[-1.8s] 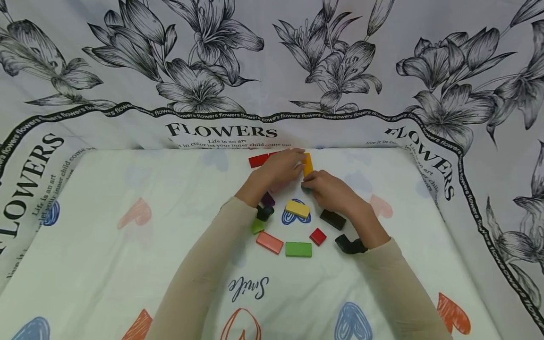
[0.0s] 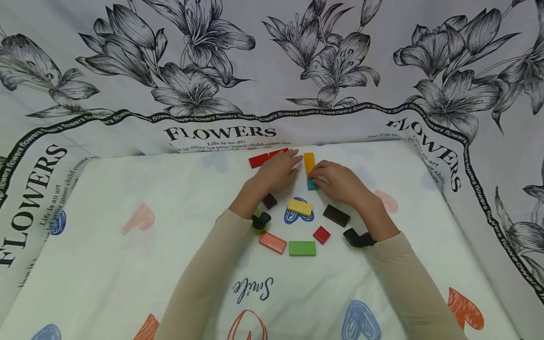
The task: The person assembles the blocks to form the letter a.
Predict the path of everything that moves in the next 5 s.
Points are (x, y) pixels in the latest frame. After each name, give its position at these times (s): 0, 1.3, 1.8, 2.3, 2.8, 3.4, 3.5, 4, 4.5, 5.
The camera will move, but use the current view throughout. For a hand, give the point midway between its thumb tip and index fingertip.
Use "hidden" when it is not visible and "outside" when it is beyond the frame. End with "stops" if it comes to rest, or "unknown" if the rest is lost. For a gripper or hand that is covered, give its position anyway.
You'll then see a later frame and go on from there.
red rectangular block: (278, 153) (280, 154) (281, 153) (281, 154) (284, 155) (293, 156) stops
left hand: (295, 164) (271, 159) (273, 156) (271, 156) (273, 156) (283, 158) (284, 158) (285, 156) (285, 156) (264, 157)

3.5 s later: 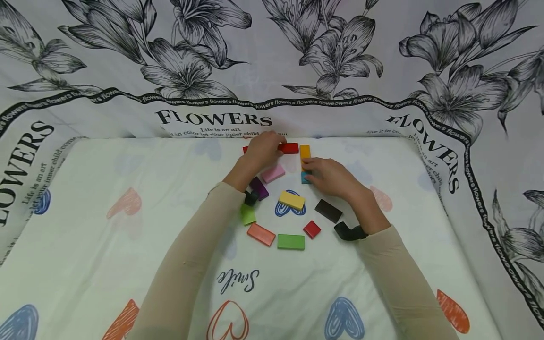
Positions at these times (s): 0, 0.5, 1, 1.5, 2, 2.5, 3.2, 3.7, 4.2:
red rectangular block: (246, 149) (246, 149) (246, 149) (258, 147) (253, 149) stops
left hand: (279, 149) (280, 148) (281, 148) (258, 147) (239, 150) stops

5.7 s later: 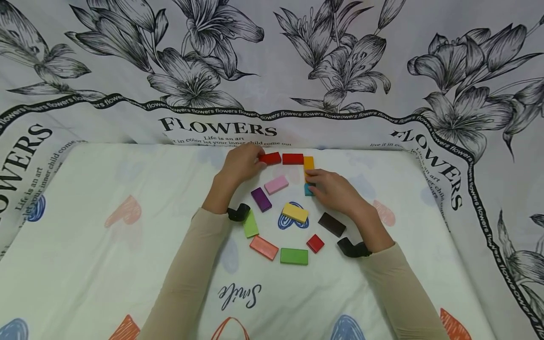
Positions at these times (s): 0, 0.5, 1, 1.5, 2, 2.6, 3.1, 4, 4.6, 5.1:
left hand: (258, 161) (260, 162) (260, 162) (260, 162) (260, 162) (260, 162) (261, 160) (267, 187) (266, 191) (271, 188)

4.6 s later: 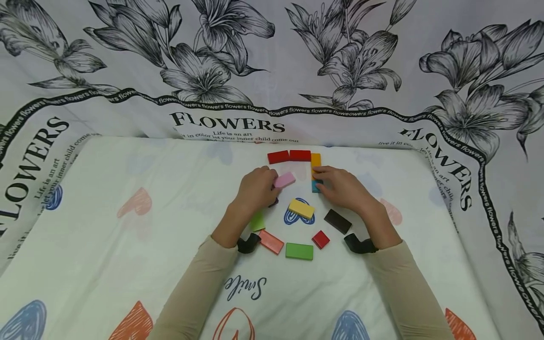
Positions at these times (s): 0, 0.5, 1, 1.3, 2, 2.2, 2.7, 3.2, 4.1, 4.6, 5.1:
pink rectangular block: (285, 179) (290, 182) (301, 184) (301, 185) (302, 184) (302, 184) (302, 185) (300, 193) (317, 206) (320, 204) (320, 202)
yellow rectangular block: (301, 209) (301, 209) (301, 209) (301, 209) (301, 209) (301, 209) (301, 209) (304, 214) (315, 228) stops
left hand: (273, 187) (278, 184) (288, 184) (289, 186) (290, 186) (290, 186) (290, 187) (292, 197) (312, 212) (312, 210) (313, 207)

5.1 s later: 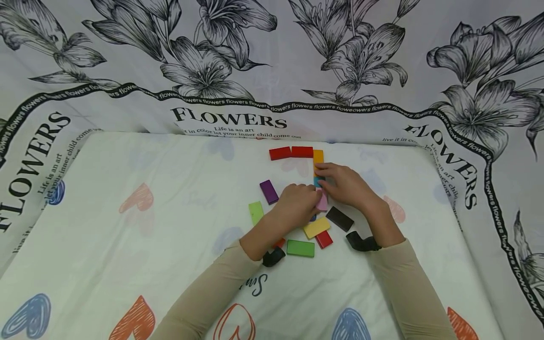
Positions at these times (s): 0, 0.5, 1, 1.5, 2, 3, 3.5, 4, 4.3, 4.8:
dark brown rectangular block: (340, 219) (340, 219) (340, 219) (344, 223) (347, 230) (307, 201) (299, 184) (298, 183) (300, 182) (303, 181)
left hand: (315, 204) (316, 204) (326, 217) (330, 223) (333, 228) (295, 201) (287, 183) stops

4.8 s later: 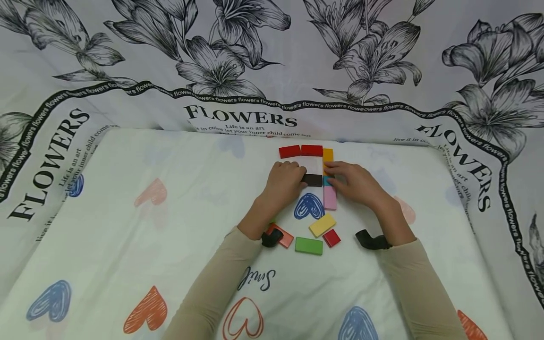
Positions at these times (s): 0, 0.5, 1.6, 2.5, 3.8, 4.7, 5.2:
purple rectangular block: hidden hidden hidden (280, 189) (281, 184) (290, 182) (290, 182)
left hand: (300, 181) (302, 181) (303, 178) (270, 181) (266, 192) (276, 189) (276, 187)

